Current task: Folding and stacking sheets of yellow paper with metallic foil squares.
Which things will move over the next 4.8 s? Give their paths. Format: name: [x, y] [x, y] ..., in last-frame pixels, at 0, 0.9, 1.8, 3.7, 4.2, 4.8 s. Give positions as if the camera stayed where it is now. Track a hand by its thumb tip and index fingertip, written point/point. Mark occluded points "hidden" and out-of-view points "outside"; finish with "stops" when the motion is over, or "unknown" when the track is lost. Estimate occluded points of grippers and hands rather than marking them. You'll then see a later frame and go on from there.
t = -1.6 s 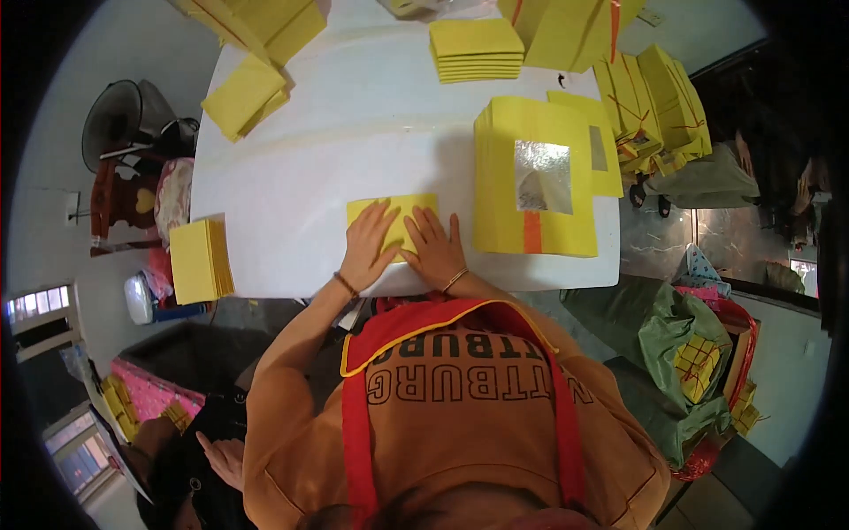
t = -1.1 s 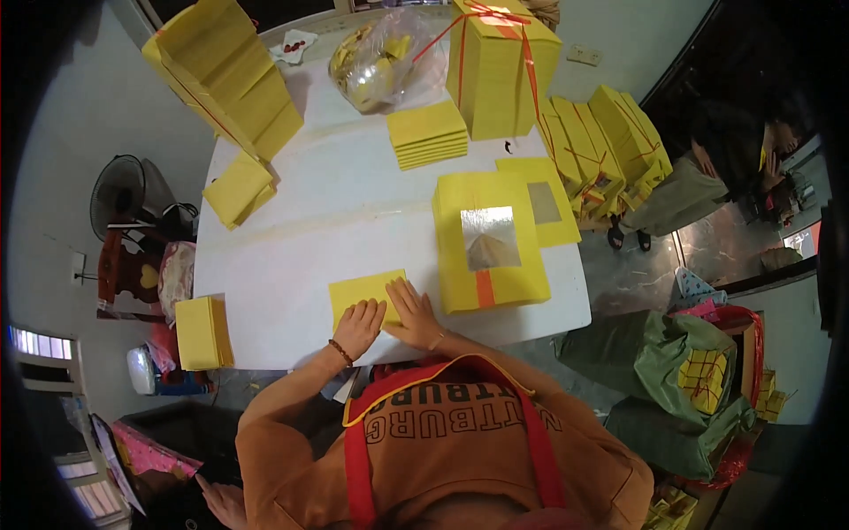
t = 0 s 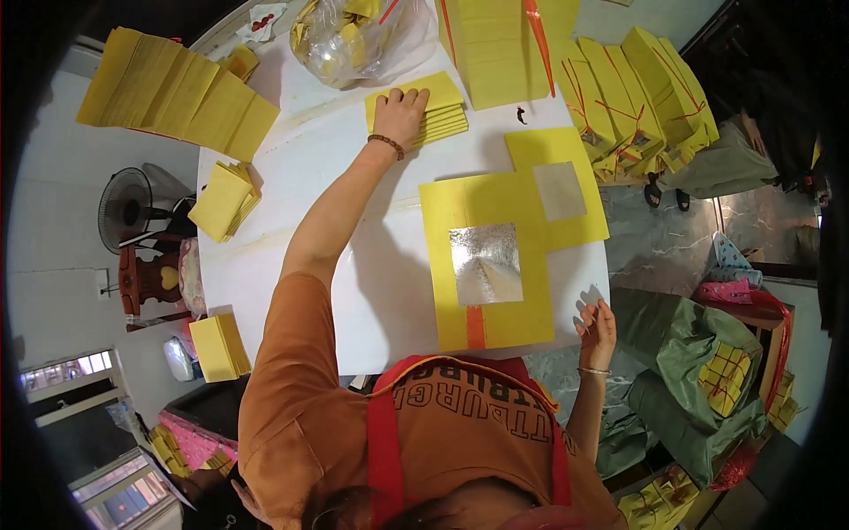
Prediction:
yellow foil paper sheets: [486, 264] [486, 264] [485, 264] [486, 252] [347, 322] [373, 301]
left hand: [416, 112]/[424, 93] [425, 128]/[436, 96] [477, 338]/[491, 315] [455, 289]/[473, 263] [333, 344]/[338, 336] [358, 319]/[356, 311]
right hand: [602, 311]/[600, 299] [583, 279]/[584, 257] [518, 298]/[515, 279] [534, 275]/[522, 257] [389, 344]/[373, 339] [406, 318]/[411, 308]

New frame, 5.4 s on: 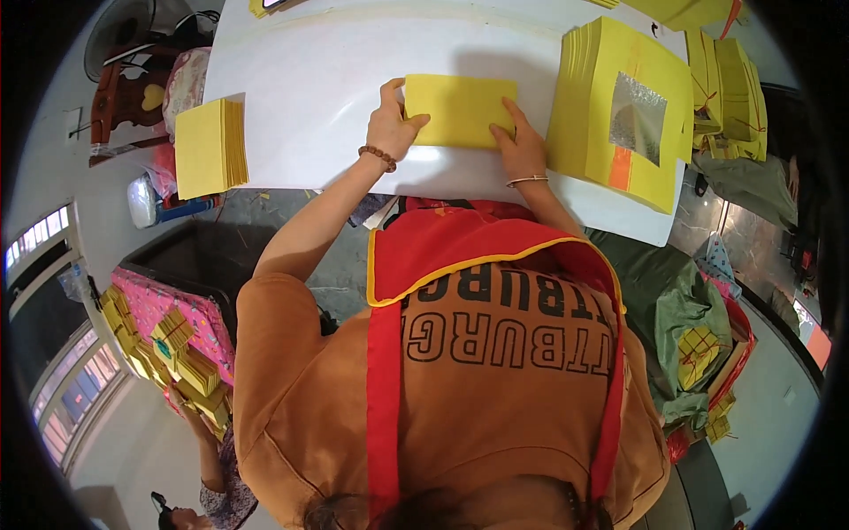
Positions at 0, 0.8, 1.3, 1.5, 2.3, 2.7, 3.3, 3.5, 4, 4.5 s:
yellow foil paper sheets: [459, 110] [461, 104] [461, 102] [464, 103] [467, 106] outside outside outside outside outside
left hand: [425, 117]/[400, 84] [484, 145]/[490, 102] [470, 140]/[483, 103] [458, 127]/[466, 86] [442, 144]/[460, 110] outside outside outside outside outside
right hand: [492, 128]/[505, 98] [489, 128]/[501, 101] [460, 140]/[476, 104] [457, 136]/[474, 103] [464, 114]/[482, 84] [653, 239]/[652, 190] [682, 187]/[688, 173] [674, 185]/[680, 170] [675, 189]/[680, 172] [687, 189]/[694, 172]

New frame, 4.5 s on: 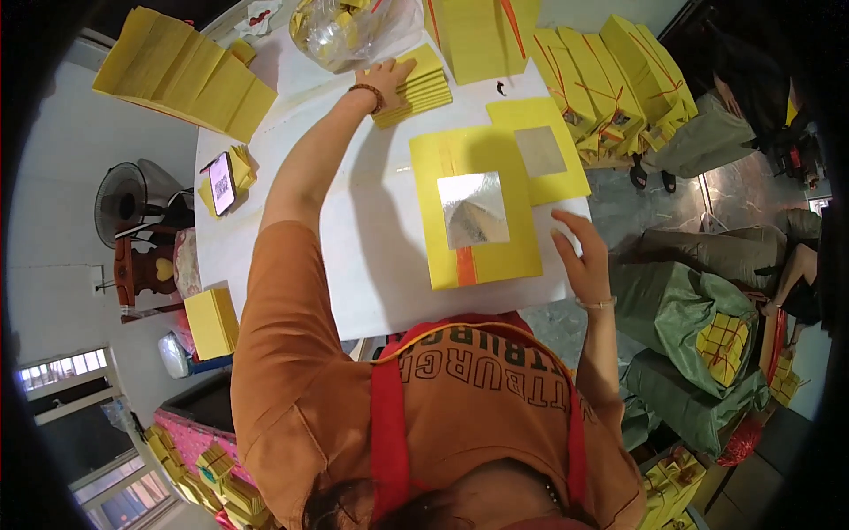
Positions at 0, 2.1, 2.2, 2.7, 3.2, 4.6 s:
yellow foil paper sheets: [472, 209] [473, 208] [475, 205] [473, 202] [478, 198] [374, 252]
left hand: [403, 103]/[412, 64] [448, 244]/[446, 250] [447, 241]/[446, 247] [444, 236]/[444, 241] [442, 234]/[462, 212] [353, 273]/[346, 261]
right hand: [558, 235]/[558, 215] [538, 213]/[507, 220] [539, 211]/[511, 213] [523, 245]/[504, 218] [523, 232]/[509, 211] [402, 264]/[407, 250]

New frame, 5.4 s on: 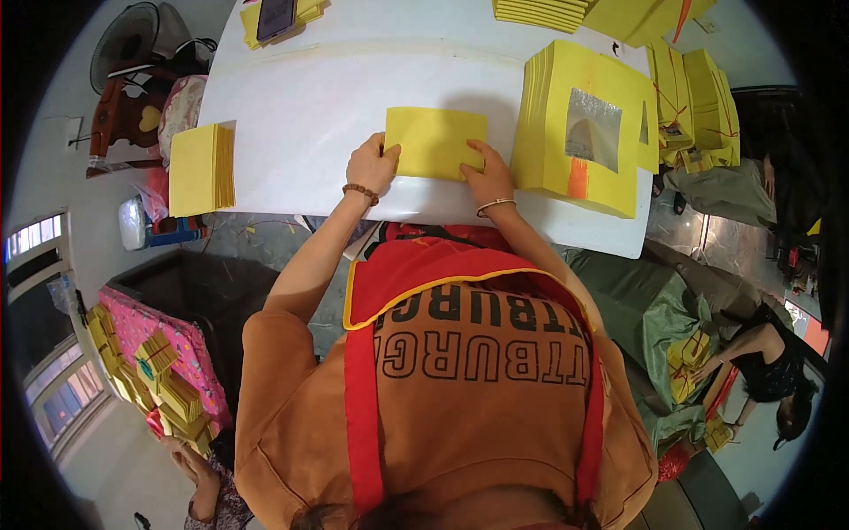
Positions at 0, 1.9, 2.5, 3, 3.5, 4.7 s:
yellow foil paper sheets: [436, 143] [434, 142] [440, 144] [434, 136] [446, 125] outside
left hand: [396, 146]/[388, 147] [422, 165]/[432, 141] [413, 164]/[417, 128] [422, 181]/[431, 131] [411, 153]/[433, 128] [544, 14]/outside
right hand: [462, 167]/[470, 142] [407, 185]/[410, 149] [413, 174]/[422, 141] [435, 165]/[452, 131] [463, 165]/[474, 120] [657, 207]/[653, 197]

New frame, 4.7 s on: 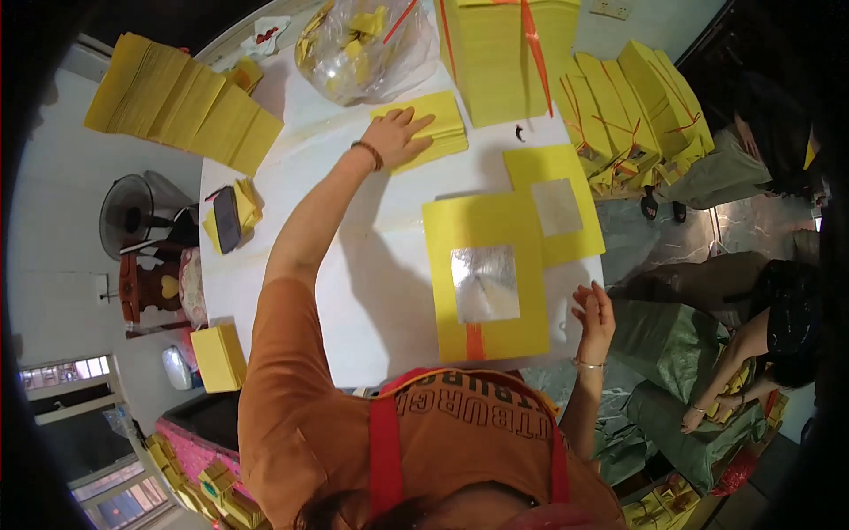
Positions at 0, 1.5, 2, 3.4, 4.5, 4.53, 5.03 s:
yellow foil paper sheets: [417, 119] [398, 122] [402, 113] stops
yellow foil paper sheets: [484, 284] [484, 284] [484, 284] [474, 279] [473, 275] [475, 275] [466, 282]
left hand: [425, 144]/[431, 117] [408, 154]/[431, 122] [431, 328]/[423, 297] [448, 323]/[446, 322] [446, 314]/[448, 312] [445, 316]/[448, 311] [426, 310]/[448, 295]
right hand: [594, 300]/[591, 285] [550, 311]/[553, 282] [536, 310]/[535, 283] [524, 322]/[510, 300] [525, 312]/[510, 287] [523, 310]/[509, 286] [522, 288]/[496, 286]

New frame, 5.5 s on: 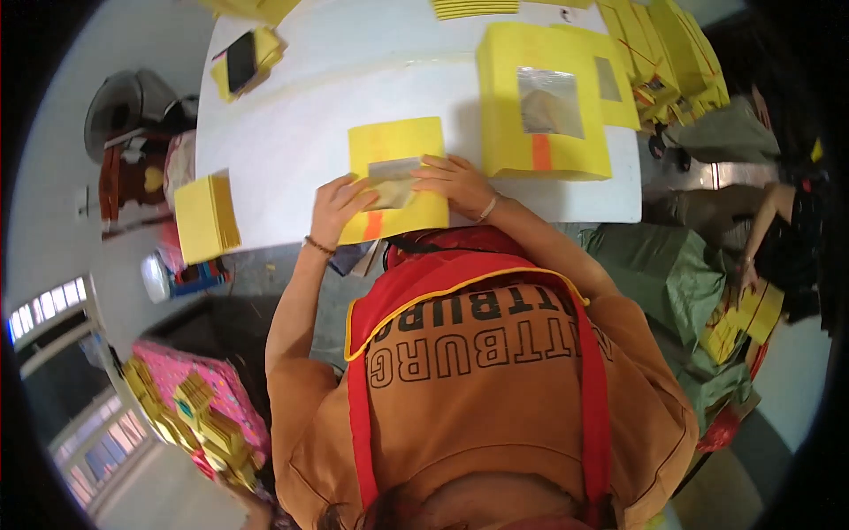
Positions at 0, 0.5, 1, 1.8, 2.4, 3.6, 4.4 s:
yellow foil paper sheets: [395, 182] [395, 158] [399, 156] [391, 155] [396, 154] [400, 152] [391, 149]
left hand: [359, 206]/[367, 189] [372, 179]/[367, 178] [368, 167]/[351, 160] [421, 175]/[414, 139] [410, 175]/[412, 143] [400, 191]/[392, 147] [380, 184]/[387, 159]
right hand: [432, 193]/[416, 190] [432, 177]/[431, 161] [432, 174]/[431, 152] [425, 174]/[425, 153] [385, 199]/[375, 173] [401, 186]/[396, 154] [384, 193]/[372, 150]

